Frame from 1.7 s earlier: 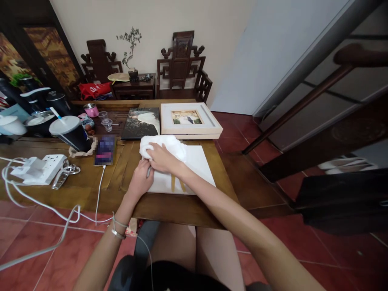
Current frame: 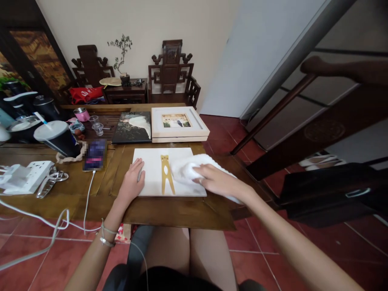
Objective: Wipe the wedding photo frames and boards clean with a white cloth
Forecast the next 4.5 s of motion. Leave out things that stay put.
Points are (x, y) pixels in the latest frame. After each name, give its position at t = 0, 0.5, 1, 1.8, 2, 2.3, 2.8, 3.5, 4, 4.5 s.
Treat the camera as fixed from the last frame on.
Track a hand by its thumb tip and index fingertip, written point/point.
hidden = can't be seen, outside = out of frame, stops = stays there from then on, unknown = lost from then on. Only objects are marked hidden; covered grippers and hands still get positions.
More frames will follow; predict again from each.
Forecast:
white cloth: (203, 171) (199, 170) (191, 152) (199, 167) (192, 153) (205, 187) (179, 159) (175, 159) (177, 184) (159, 171)
right hand: (196, 176)/(195, 182) (192, 191)/(187, 193) (183, 158)/(182, 162) (193, 172)/(192, 177) (183, 163)/(181, 166) (200, 211)/(194, 212) (170, 174)/(162, 171) (165, 169)/(157, 166) (173, 208)/(162, 207) (148, 201)/(141, 197)

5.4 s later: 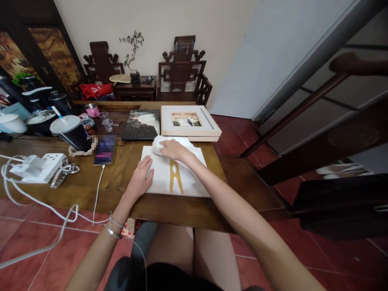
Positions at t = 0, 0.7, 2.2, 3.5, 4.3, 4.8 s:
white cloth: (173, 146) (207, 178) (213, 186) (194, 155) (183, 157) (184, 183)
right hand: (165, 150)/(162, 150) (207, 198)/(200, 203) (208, 212)/(201, 215) (178, 162)/(173, 161) (166, 168)/(162, 162) (172, 206)/(165, 202)

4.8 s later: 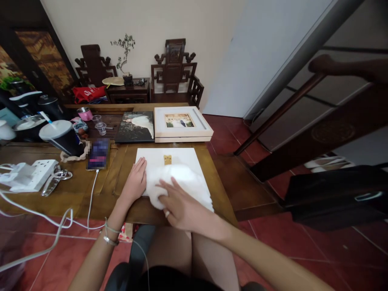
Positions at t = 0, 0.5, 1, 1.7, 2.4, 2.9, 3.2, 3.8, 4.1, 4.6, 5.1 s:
white cloth: (179, 184) (162, 173) (168, 154) (197, 152) (194, 148) (210, 185) (195, 159) (206, 180) (195, 159) (197, 170) (183, 190)
left hand: (146, 172)/(149, 161) (134, 163)/(139, 157) (148, 172)/(149, 163) stops
right hand: (167, 208)/(160, 205) (147, 198)/(142, 190) (158, 163)/(155, 165) (190, 161)/(186, 163) (188, 156)/(185, 160) (206, 203)/(202, 209) (189, 170)/(185, 173) (200, 193)/(196, 197) (185, 171)/(181, 172) (183, 173)/(180, 177) (168, 212)/(162, 208)

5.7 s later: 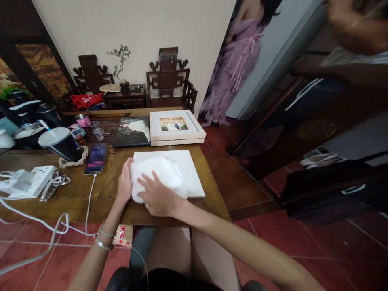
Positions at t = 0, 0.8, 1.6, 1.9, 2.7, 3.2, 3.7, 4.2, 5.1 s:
white cloth: (158, 177) hidden (192, 162) (192, 170) (177, 180) (175, 160) (175, 177) (163, 180) (167, 153)
left hand: (126, 166)/(131, 159) (143, 174)/(146, 167) (143, 174)/(146, 167) (143, 174)/(145, 167) (143, 175)/(145, 167) (143, 175)/(145, 167) (143, 175)/(146, 167) (133, 167)/(137, 161) (144, 175)/(146, 166)

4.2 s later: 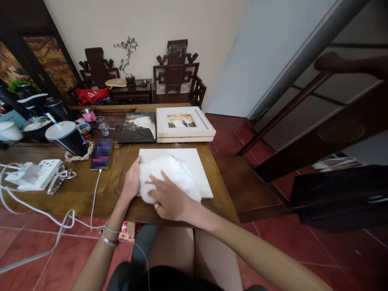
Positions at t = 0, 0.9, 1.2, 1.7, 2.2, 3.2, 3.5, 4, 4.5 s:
white cloth: (169, 178) (174, 150) (204, 164) (200, 158) (214, 185) (204, 162) (209, 177) (202, 160) (207, 176)
left hand: (139, 164)/(142, 158) (149, 172)/(151, 163) stops
right hand: (158, 203)/(152, 202) (169, 153)/(167, 157) (197, 176)/(197, 181) (194, 165)/(196, 170) (213, 205)/(211, 210) (198, 172)/(201, 176) (202, 195)/(200, 198) (193, 171)/(190, 174) (203, 187)/(202, 193)

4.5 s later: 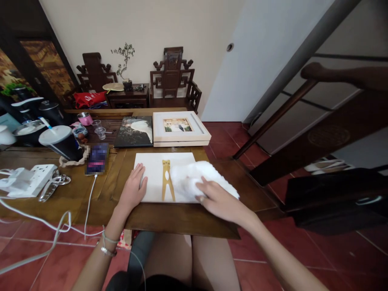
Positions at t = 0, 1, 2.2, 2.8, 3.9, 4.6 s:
white cloth: (203, 181) (172, 163) (195, 161) (187, 167) (196, 180) (210, 175)
left hand: (146, 177)/(147, 167) (137, 170)/(141, 164) (143, 176)/(146, 168) stops
right hand: (199, 192)/(198, 198) (156, 176)/(150, 174) (188, 174)/(185, 176) (174, 173)/(168, 176) (190, 199)/(187, 202) (203, 186)/(201, 189)

